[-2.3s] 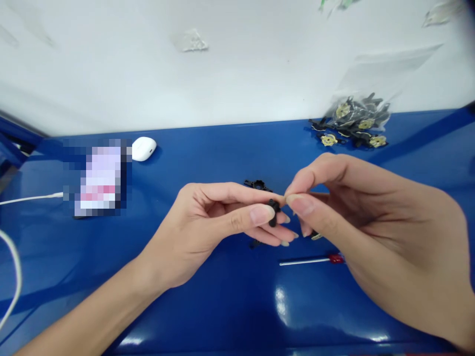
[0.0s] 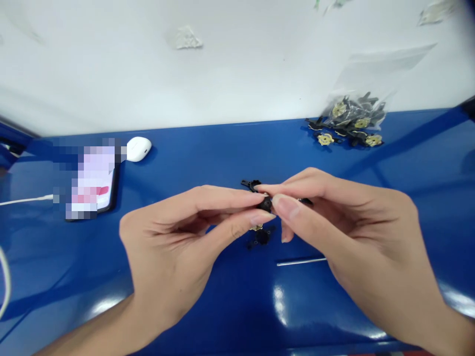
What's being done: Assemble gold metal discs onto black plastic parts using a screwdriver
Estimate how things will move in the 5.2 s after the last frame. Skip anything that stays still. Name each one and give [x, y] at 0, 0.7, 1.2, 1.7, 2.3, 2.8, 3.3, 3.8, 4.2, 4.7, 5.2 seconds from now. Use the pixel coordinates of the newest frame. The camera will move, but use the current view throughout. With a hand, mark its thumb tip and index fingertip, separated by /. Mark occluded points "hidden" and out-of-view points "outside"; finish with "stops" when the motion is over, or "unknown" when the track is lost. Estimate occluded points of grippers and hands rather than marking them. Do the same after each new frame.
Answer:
small black plastic rotor piece: [267, 204] [269, 217] [271, 220] [271, 212] [270, 208] [271, 222] [268, 224] [266, 211] [277, 187] [275, 199] [275, 206]
left hand: [266, 214]/[261, 199] [276, 233]/[280, 207] [280, 232]/[281, 219] [277, 218]/[281, 211] [274, 212]/[276, 194] [280, 233]/[263, 188] [272, 247]/[258, 203] [273, 235]/[256, 199] [269, 254]/[257, 229] [262, 241]/[268, 228] [271, 227]/[275, 195]
right hand: [268, 210]/[265, 205] [267, 245]/[271, 218] [266, 241]/[275, 225] [260, 229]/[270, 228] [270, 238]/[267, 219] [271, 234]/[261, 217] [273, 226]/[262, 223] [276, 215]/[263, 208] [289, 190]/[277, 185] [288, 204]/[274, 199] [285, 212]/[267, 195]

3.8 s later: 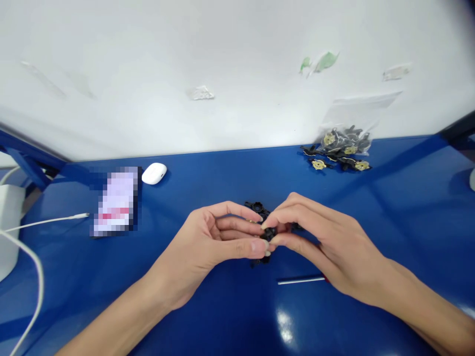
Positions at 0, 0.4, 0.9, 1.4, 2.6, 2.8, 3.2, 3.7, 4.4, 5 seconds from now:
small black plastic rotor piece: [269, 234] [277, 215] [276, 225] [276, 231] [268, 237] [267, 239] [268, 241] [265, 238] [264, 225] [261, 219]
black plastic housing with mounting tabs: [260, 259] [260, 259] [267, 255] [261, 232] [256, 235] [256, 237] [258, 237] [255, 235] [255, 225] [256, 221]
left hand: [275, 255]/[262, 224] [273, 271]/[262, 249] [267, 259]/[271, 248] [273, 248]/[275, 224] [274, 259]/[265, 234] [274, 265]/[246, 246] [277, 255]/[257, 243] [277, 263]/[252, 244] [273, 252]/[252, 231] [255, 230]/[264, 222]
right hand: [277, 238]/[267, 232] [287, 218]/[277, 214] [286, 229]/[275, 226] [284, 236]/[270, 223] [282, 238]/[264, 234] [281, 240]/[265, 236] [288, 237]/[270, 248] [287, 233]/[270, 250] [273, 233]/[262, 225] [250, 204]/[258, 230]

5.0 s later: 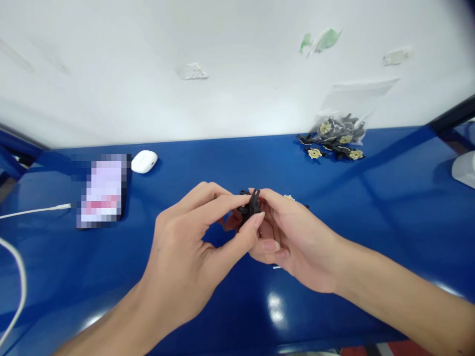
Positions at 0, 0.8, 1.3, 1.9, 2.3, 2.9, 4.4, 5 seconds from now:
small black plastic rotor piece: [257, 206] [253, 207] [272, 197] [270, 215] [268, 218] [255, 195] [242, 192] [239, 189]
black plastic housing with mounting tabs: [252, 207] [225, 179] [225, 193] [214, 228] [215, 227] [210, 215] [206, 211] [203, 209]
left hand: [250, 217]/[260, 208] [229, 183]/[234, 178] [223, 185]/[242, 170] [277, 232]/[267, 205] [274, 231]/[273, 218] [258, 205]/[258, 195] [253, 197]/[247, 210] [250, 196]/[241, 213]
right hand: [245, 191]/[253, 216] [252, 204]/[230, 212] [262, 165]/[258, 218] [255, 182]/[282, 228] [248, 191]/[283, 230] [264, 174]/[270, 229] [273, 178]/[259, 172] [274, 187]/[256, 180]

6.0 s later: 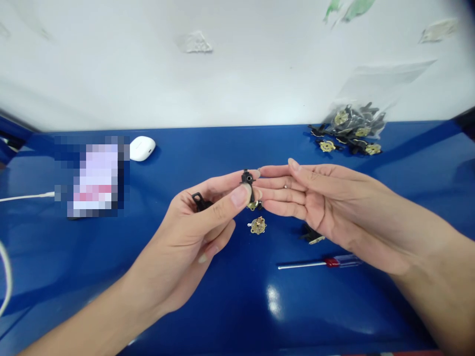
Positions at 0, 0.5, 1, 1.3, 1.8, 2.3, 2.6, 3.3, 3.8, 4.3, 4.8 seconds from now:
small black plastic rotor piece: [247, 179] [246, 178] [245, 176] [244, 176] [250, 182] [256, 191] [259, 193] [264, 205] [269, 219] [275, 235] [277, 221]
black plastic housing with mounting tabs: [201, 203] [200, 202] [200, 202] [200, 202] [204, 204] [212, 209] [211, 210] [213, 213] [211, 212] [219, 217] [221, 218]
tiny metal ball: [286, 186] [288, 183] [290, 181] [297, 174] [312, 162] hidden hidden hidden hidden hidden hidden
left hand: [260, 185]/[257, 190] [265, 185]/[258, 189] [262, 184]/[252, 193] [263, 182]/[255, 192] [263, 188]/[262, 183] [266, 206]/[264, 197] [265, 213]/[260, 207] [266, 219]/[242, 240] [267, 222]/[245, 245] [274, 249]/[269, 245] [278, 233]/[286, 218]
right hand: [284, 164]/[256, 172] [273, 184]/[257, 172] [283, 171]/[256, 173] [284, 170]/[260, 172] [298, 148]/[324, 195] [279, 176]/[280, 198] [271, 198]/[267, 189] [270, 201]/[264, 195] [269, 207]/[260, 207] [271, 238]/[260, 233] [280, 223]/[290, 235]

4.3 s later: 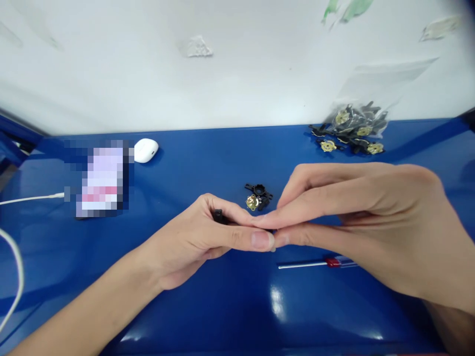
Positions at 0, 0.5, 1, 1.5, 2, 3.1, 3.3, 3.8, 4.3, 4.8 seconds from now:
small black plastic rotor piece: [272, 233] [275, 220] [261, 193] [266, 202] [270, 206] [269, 216] [270, 221] [278, 236] [270, 221] [269, 219]
black plastic housing with mounting tabs: [218, 216] [220, 217] [204, 216] [200, 239] [206, 251] [180, 273] [177, 270] [182, 274] [191, 239] [191, 237]
left hand: [273, 247]/[267, 243] [277, 232]/[284, 217] [266, 202]/[274, 189] [266, 213]/[277, 194] [269, 220]/[287, 205] [255, 230]/[292, 223] [261, 232]/[289, 229] [271, 245]/[291, 238] [273, 231]/[275, 214] [275, 228]/[279, 216]
right hand: [268, 235]/[256, 231] [277, 222]/[287, 233] [276, 173]/[288, 203] [267, 178]/[269, 202] [264, 195]/[268, 206] [262, 223]/[261, 197] [266, 223]/[266, 199] [281, 243]/[280, 221] [273, 224]/[282, 223] [280, 225]/[279, 218]

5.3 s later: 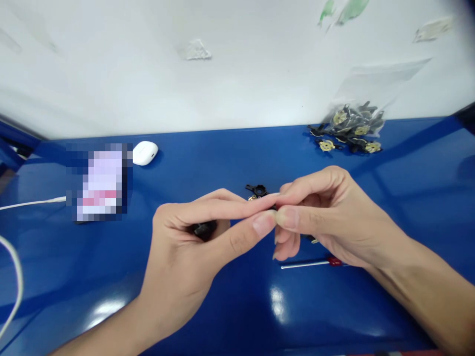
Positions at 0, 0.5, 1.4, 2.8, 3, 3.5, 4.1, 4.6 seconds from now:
small black plastic rotor piece: [274, 208] [270, 200] [260, 194] [259, 192] [262, 199] [255, 194] stops
black plastic housing with mounting tabs: [204, 230] [205, 225] [200, 222] [192, 219] [188, 222] [198, 214] [204, 206] [204, 208]
left hand: [275, 222]/[278, 209] [269, 211]/[274, 193] [256, 204]/[260, 186] [259, 199]/[255, 183] [259, 205]/[246, 178] [261, 199]/[254, 183] [259, 190]/[243, 224] [256, 188]/[255, 189]
right hand: [278, 221]/[279, 214] [269, 208]/[271, 208] [258, 198]/[256, 203] [264, 199]/[256, 186] [268, 205]/[262, 192] [262, 206]/[253, 193] [271, 198]/[250, 194] [269, 196]/[251, 184]

